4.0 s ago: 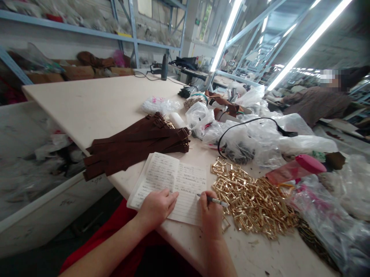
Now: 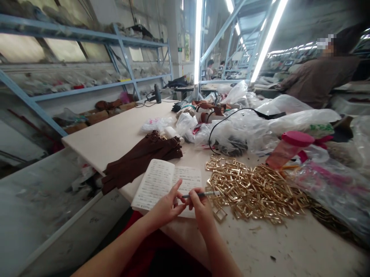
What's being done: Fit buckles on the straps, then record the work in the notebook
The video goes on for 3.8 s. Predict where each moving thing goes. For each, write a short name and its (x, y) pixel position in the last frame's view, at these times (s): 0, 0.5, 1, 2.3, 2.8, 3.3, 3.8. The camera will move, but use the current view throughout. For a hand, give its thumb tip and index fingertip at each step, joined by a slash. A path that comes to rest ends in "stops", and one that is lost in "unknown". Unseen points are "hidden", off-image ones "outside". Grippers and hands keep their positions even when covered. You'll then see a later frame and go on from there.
gray pen: (200, 195) (197, 196) (193, 200) (164, 204) (163, 203) (180, 189) (180, 188)
left hand: (183, 205)/(181, 180) (180, 205)/(183, 179) (177, 205)/(179, 201) (162, 194)/(156, 198) (162, 195)/(157, 199) (153, 206)/(155, 206) (146, 221)/(150, 215)
right hand: (192, 190)/(191, 197) (189, 192)/(190, 197) (182, 198)/(185, 206) (170, 207)/(173, 216) (170, 208)/(173, 216) (184, 200)/(181, 191) (179, 203)/(175, 194)

